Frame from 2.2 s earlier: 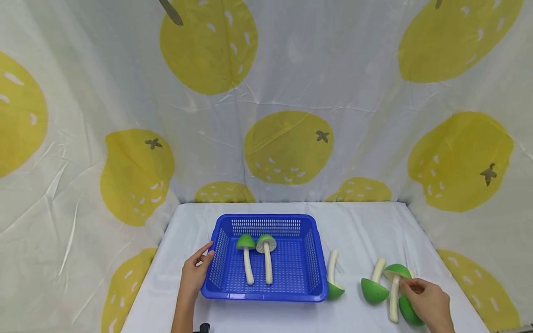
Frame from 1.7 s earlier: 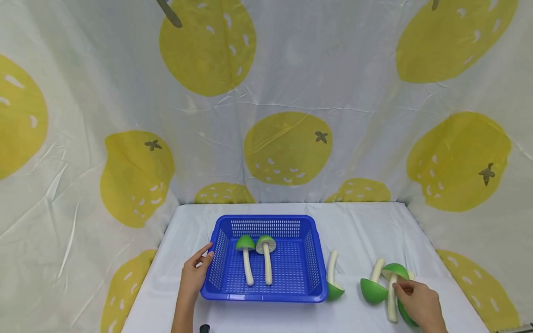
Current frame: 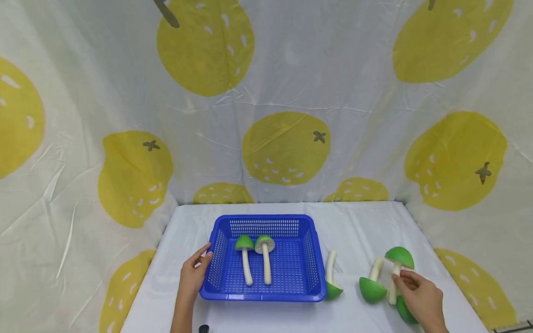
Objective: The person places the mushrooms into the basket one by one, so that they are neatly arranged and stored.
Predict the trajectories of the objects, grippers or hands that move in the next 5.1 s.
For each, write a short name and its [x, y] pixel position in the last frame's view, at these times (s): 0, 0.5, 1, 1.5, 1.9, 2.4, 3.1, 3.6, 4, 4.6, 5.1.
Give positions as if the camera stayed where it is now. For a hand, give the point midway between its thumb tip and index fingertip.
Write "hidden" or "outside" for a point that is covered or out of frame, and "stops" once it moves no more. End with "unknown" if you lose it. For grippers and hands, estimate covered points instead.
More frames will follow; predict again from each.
green-capped toy mushroom: [396, 272] [397, 269] [393, 265] [388, 261] [384, 256] [368, 246] [348, 238] [337, 236] [326, 233] [314, 235] [308, 238]
right hand: [403, 275] [404, 271] [401, 267] [397, 263] [393, 258] [376, 249] [355, 241] [344, 239] [333, 236] [321, 237] [313, 240]

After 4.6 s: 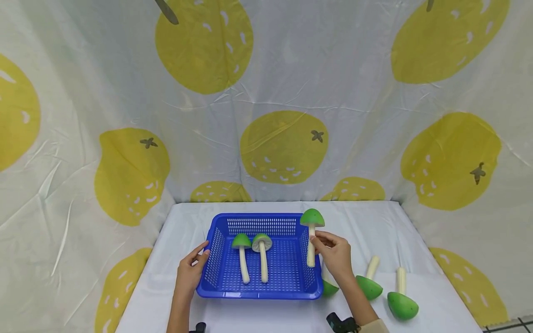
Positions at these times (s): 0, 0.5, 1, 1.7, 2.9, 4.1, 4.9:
green-capped toy mushroom: [311, 234] [305, 237] [294, 239] [284, 241] [282, 249] [283, 254] [284, 255]
right hand: [318, 236] [310, 239] [299, 241] [288, 244] [288, 251] [290, 254] [297, 242]

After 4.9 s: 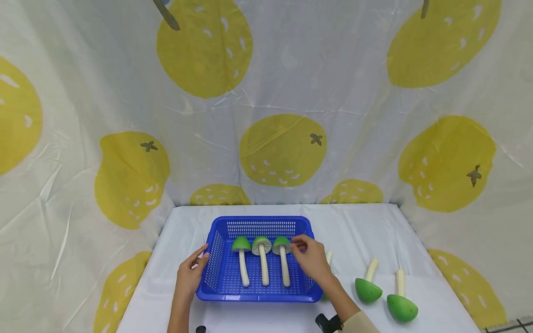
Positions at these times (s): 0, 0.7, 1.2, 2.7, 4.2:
right hand: [296, 244] [316, 240] [332, 238] [378, 244] [403, 268]

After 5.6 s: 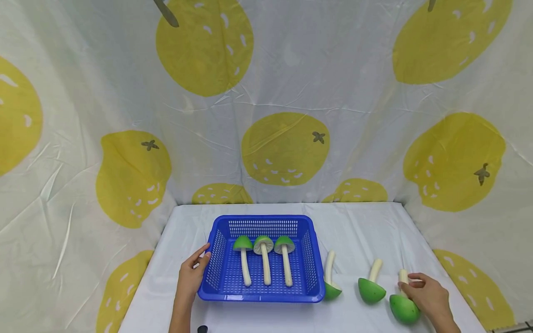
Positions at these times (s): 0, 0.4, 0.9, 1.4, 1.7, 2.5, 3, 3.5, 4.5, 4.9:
green-capped toy mushroom: [404, 296] [401, 289] [388, 278] [373, 268] [365, 263] [337, 248] [328, 247] [312, 245] [283, 245] [276, 245]
right hand: [411, 281] [408, 273] [395, 260] [380, 249] [372, 245] [343, 232] [334, 231] [317, 231] [288, 231] [281, 231]

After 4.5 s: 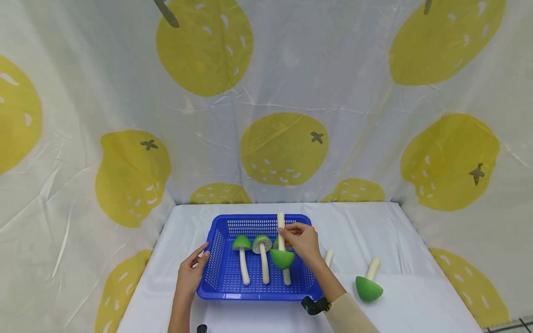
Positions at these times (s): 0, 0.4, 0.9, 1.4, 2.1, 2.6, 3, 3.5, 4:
green-capped toy mushroom: [281, 244] [274, 244] [263, 248] [254, 248] [241, 254] [232, 259] [230, 262] stops
right hand: [286, 230] [279, 231] [267, 235] [258, 237] [244, 243] [236, 248] [234, 251] [234, 257] [235, 261]

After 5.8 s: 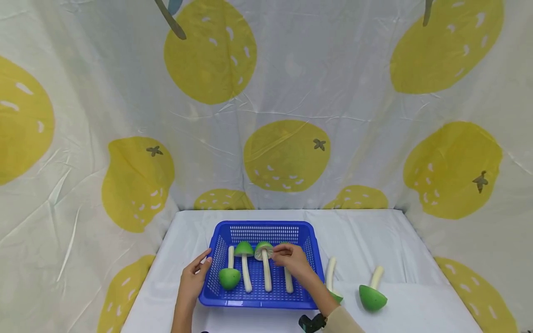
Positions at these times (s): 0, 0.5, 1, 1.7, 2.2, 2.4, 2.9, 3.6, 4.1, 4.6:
right hand: [279, 254] [290, 252] [301, 248] [323, 242] [341, 244] [347, 245] [364, 249] [374, 258] [382, 267] [385, 274]

